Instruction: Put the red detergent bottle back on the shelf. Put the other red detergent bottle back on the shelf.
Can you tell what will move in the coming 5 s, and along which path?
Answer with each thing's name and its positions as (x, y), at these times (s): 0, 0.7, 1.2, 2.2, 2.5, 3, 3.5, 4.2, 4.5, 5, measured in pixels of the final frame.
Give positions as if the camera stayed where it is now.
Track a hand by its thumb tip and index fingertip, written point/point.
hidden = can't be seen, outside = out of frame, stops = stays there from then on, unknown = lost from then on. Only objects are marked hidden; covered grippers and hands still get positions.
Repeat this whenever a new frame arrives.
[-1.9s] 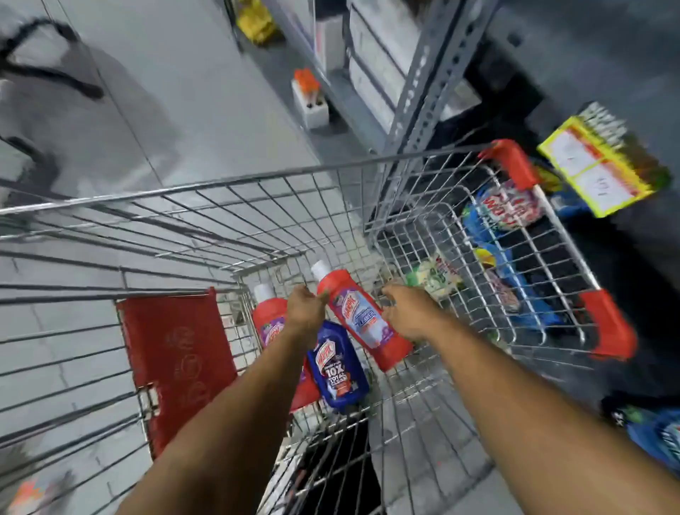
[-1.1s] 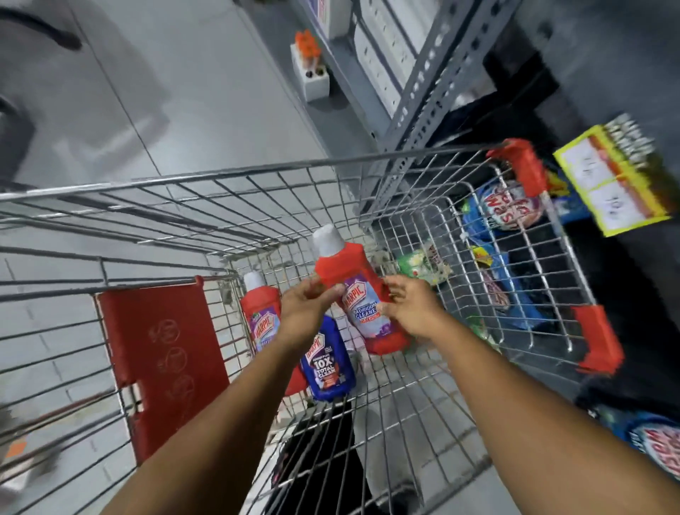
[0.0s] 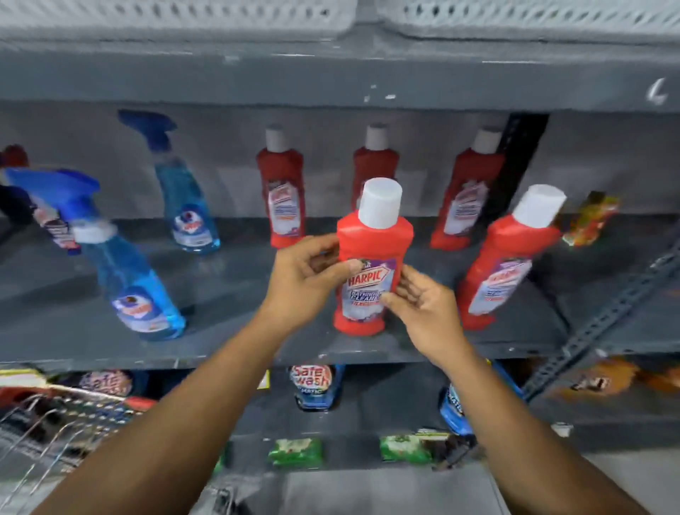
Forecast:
red Harpic bottle with white cap: (370, 265) (397, 264) stops
red Harpic bottle with white cap: outside outside outside outside outside outside outside outside (164, 296) (303, 272)
left hand: (356, 270)/(355, 243) (366, 267)/(348, 238) outside outside outside outside outside outside (112, 314)/(119, 282) (272, 275)/(277, 252)
right hand: (382, 299)/(382, 266) (421, 302)/(431, 276) (116, 448)/(103, 438) outside outside outside outside (64, 384)/(61, 343) (199, 353)/(191, 319) (314, 323)/(321, 290)

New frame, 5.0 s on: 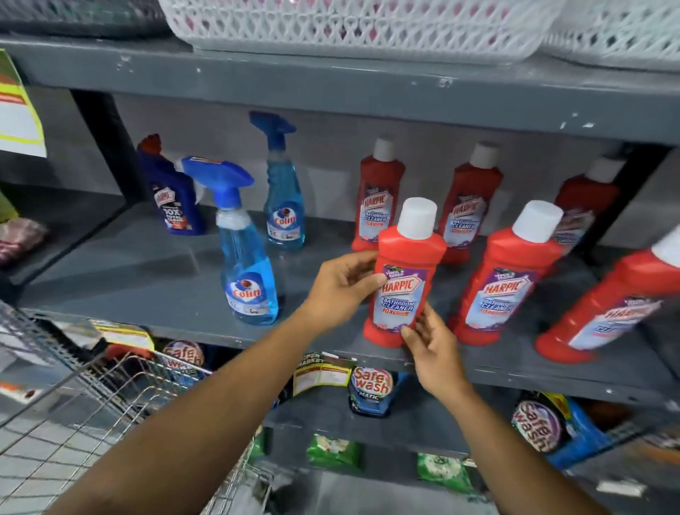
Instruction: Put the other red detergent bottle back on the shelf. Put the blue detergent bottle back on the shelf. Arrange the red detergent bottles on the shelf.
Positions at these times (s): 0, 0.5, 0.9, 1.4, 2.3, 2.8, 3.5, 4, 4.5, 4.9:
dark blue Harpic bottle with red cap: outside outside outside outside (111, 297) (169, 262) (133, 261) (114, 270) stops
left hand: (379, 280)/(383, 259) (110, 386)/(114, 381) outside outside (53, 320)/(50, 297) (125, 278)/(125, 258) (87, 294)/(96, 262) (192, 325)/(199, 279) (210, 321)/(204, 280) (355, 343)/(364, 294)
right hand: (403, 332)/(411, 300) (266, 447)/(253, 437) outside outside (120, 324)/(121, 292) (163, 291)/(180, 251) (128, 294)/(137, 264) (275, 325)/(288, 288) (263, 318)/(279, 289) (393, 347)/(413, 313)

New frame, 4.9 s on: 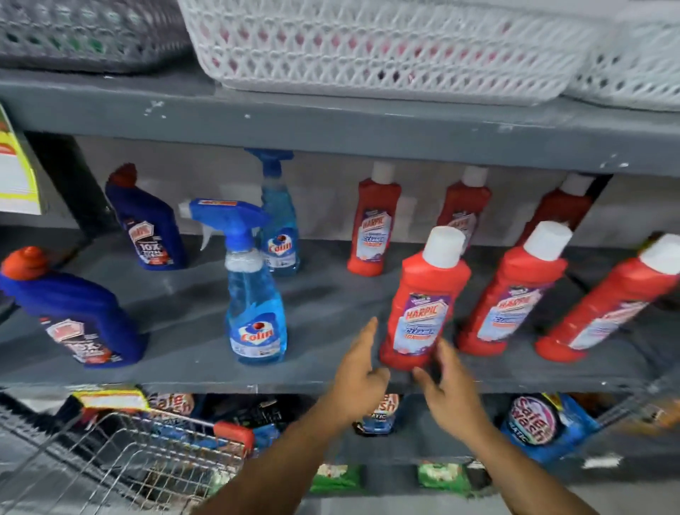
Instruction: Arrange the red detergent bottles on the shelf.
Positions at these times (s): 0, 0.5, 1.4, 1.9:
red Harpic bottle with white cap: (515, 297) (515, 297) (493, 303) (482, 303)
red Harpic bottle with white cap: (425, 306) (387, 299) (407, 303) (407, 303)
left hand: (381, 373)/(381, 320) (360, 375)/(366, 321) (474, 374)/(479, 325) (589, 379)/(568, 326)
right hand: (414, 370)/(429, 333) (385, 356)/(393, 328) (489, 354)/(496, 325) (585, 360)/(603, 324)

